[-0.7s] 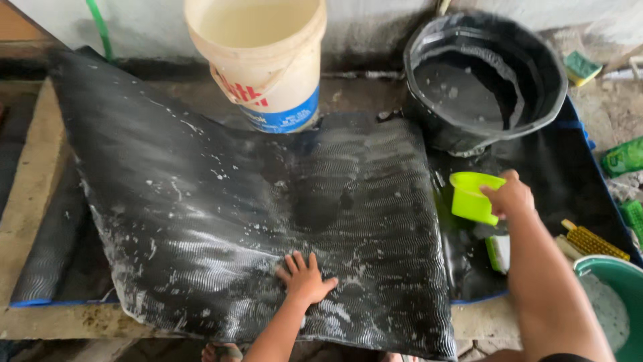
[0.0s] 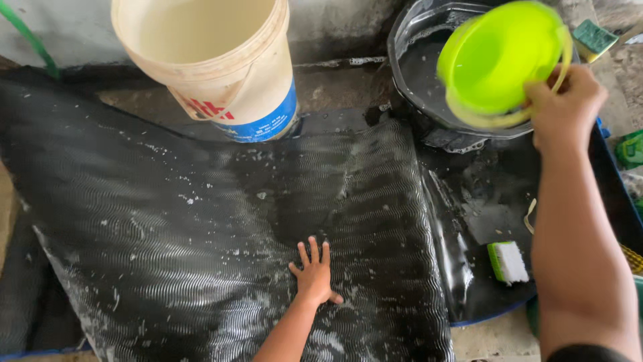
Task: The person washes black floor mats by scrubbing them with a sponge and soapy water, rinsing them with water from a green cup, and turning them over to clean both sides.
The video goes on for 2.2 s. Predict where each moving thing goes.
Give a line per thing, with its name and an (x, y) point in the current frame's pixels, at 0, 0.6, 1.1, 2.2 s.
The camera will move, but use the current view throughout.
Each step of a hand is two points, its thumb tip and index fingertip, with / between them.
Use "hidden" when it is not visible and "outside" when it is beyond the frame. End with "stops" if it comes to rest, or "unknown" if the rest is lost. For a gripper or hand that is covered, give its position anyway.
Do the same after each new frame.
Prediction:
lime green plastic cup with handle: (502, 60) (456, 90) (477, 166) (374, 327)
left hand: (342, 300)/(326, 243) (344, 293)/(325, 241) (347, 315)/(333, 269) (266, 329)/(239, 309)
right hand: (532, 89)/(547, 96) (474, 102)/(484, 99) (524, 175)/(543, 169) (369, 313)/(367, 280)

